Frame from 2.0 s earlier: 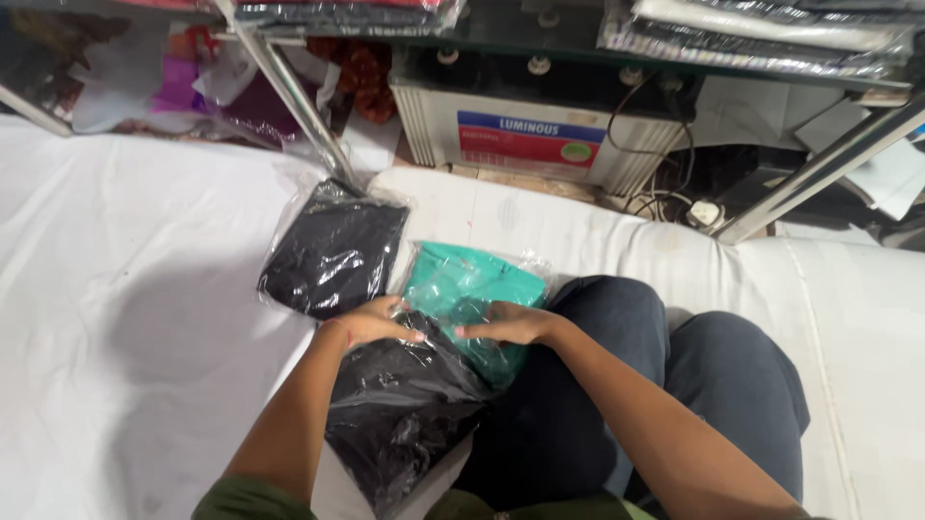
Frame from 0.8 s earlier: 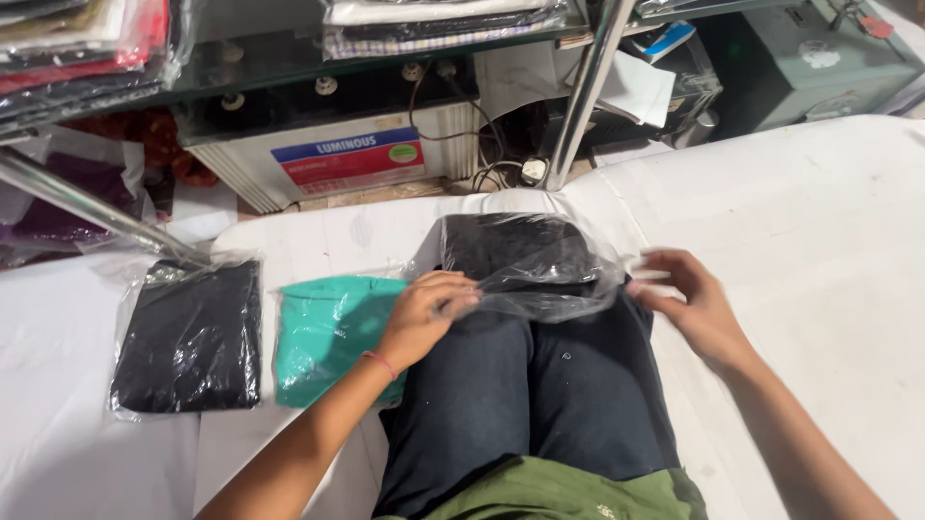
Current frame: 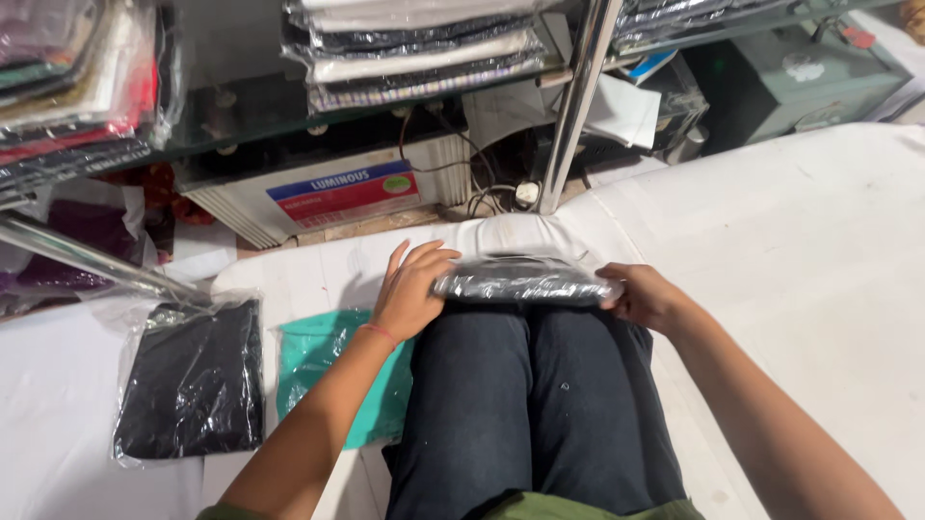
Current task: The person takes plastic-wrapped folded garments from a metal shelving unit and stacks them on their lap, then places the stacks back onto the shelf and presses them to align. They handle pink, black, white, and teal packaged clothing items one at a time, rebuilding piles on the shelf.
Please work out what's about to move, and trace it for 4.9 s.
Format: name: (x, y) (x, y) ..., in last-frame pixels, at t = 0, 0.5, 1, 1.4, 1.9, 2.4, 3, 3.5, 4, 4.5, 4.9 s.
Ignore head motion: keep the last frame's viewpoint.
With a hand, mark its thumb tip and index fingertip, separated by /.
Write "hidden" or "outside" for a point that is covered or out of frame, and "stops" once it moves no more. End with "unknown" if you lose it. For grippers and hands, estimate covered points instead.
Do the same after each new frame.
black garment in clear plastic: (523, 285) outside outside outside outside outside stops
teal garment in clear plastic: (340, 376) (340, 376) hidden hidden hidden hidden (357, 376) (331, 358) (498, 279) (519, 302) (519, 299)
left hand: (437, 294)/(460, 266) outside outside outside outside outside (306, 404)/(254, 437) (349, 352)/(297, 297) (461, 314)/(464, 272) (494, 360)/(461, 302) (443, 322)/(459, 305)
right hand: (604, 269)/(594, 279) (808, 11)/outside outside outside outside outside (384, 333)/(403, 288) (356, 334)/(349, 297) (504, 351)/(478, 291) (605, 298)/(603, 288) (613, 283)/(606, 299)

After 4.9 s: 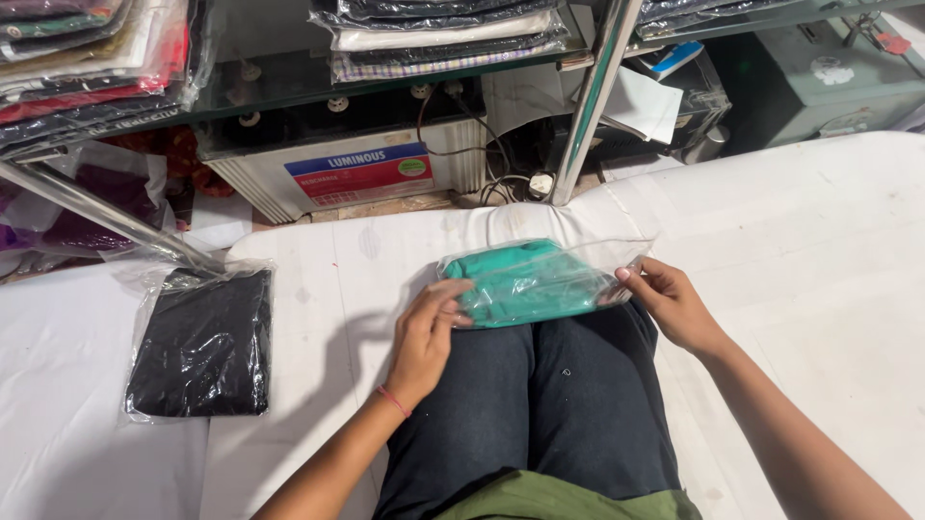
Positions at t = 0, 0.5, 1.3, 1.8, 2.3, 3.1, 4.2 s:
teal garment in clear plastic: (526, 283) (522, 296) (531, 219) outside outside outside hidden
black buttoned garment in clear plastic: (202, 344) (202, 344) (202, 344) hidden hidden hidden (187, 368)
left hand: (449, 298)/(467, 283) (444, 301)/(430, 280) (435, 118)/(466, 133) outside outside (259, 236)/(233, 214) (270, 421)/(262, 368)
right hand: (621, 273)/(613, 289) (596, 282)/(604, 307) (712, 228)/(621, 180) outside outside (252, 215)/(250, 198) (350, 326)/(347, 289)

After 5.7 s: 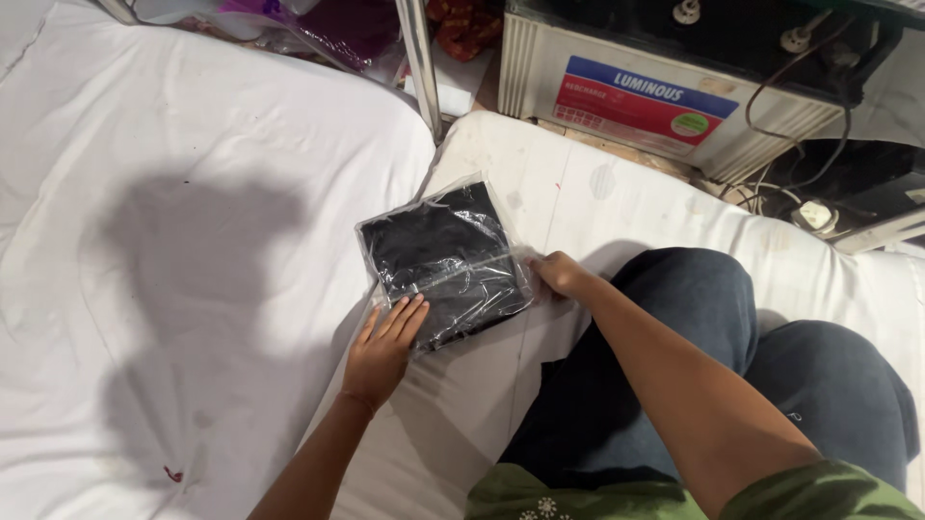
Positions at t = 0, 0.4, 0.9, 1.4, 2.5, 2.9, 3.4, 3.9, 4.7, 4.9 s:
black buttoned garment in clear plastic: (444, 264) (470, 249) (714, 132) outside hidden outside outside outside hidden hidden
left hand: (400, 336)/(424, 304) (429, 254)/(420, 248) outside unknown
right hand: (522, 255)/(534, 288) (551, 240)/(536, 229) outside unknown

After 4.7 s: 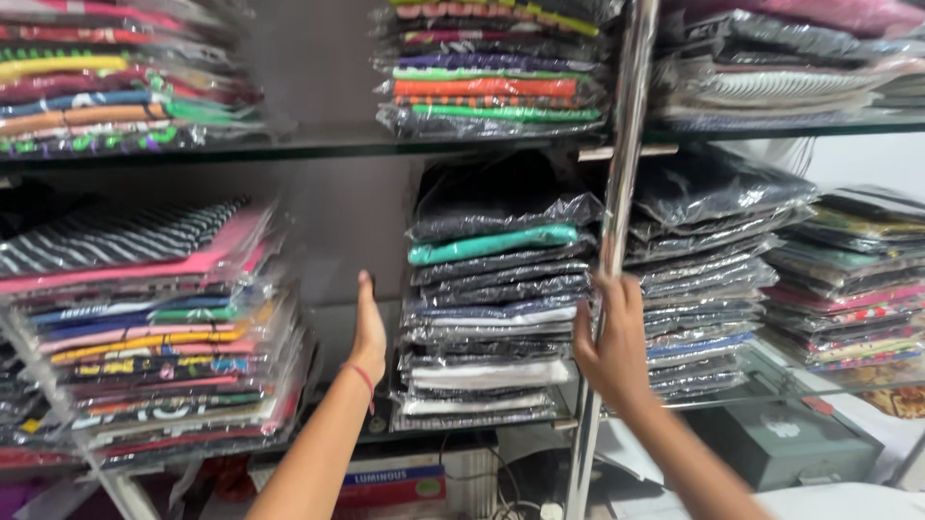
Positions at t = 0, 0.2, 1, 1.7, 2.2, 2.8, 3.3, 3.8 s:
left hand: (363, 268)/(372, 272) (364, 322)/(395, 329) (409, 322)/(439, 336) (225, 418)/(245, 419) (237, 451)/(244, 439) (264, 165)/(270, 142) (273, 168)/(273, 143) (262, 94)/(253, 79)
right hand: (583, 305)/(594, 277) (566, 391)/(576, 375) (564, 401)/(567, 390) (264, 441)/(260, 438) (245, 450)/(242, 444) (319, 204)/(291, 138) (306, 196)/(296, 144) (381, 211)/(392, 186)

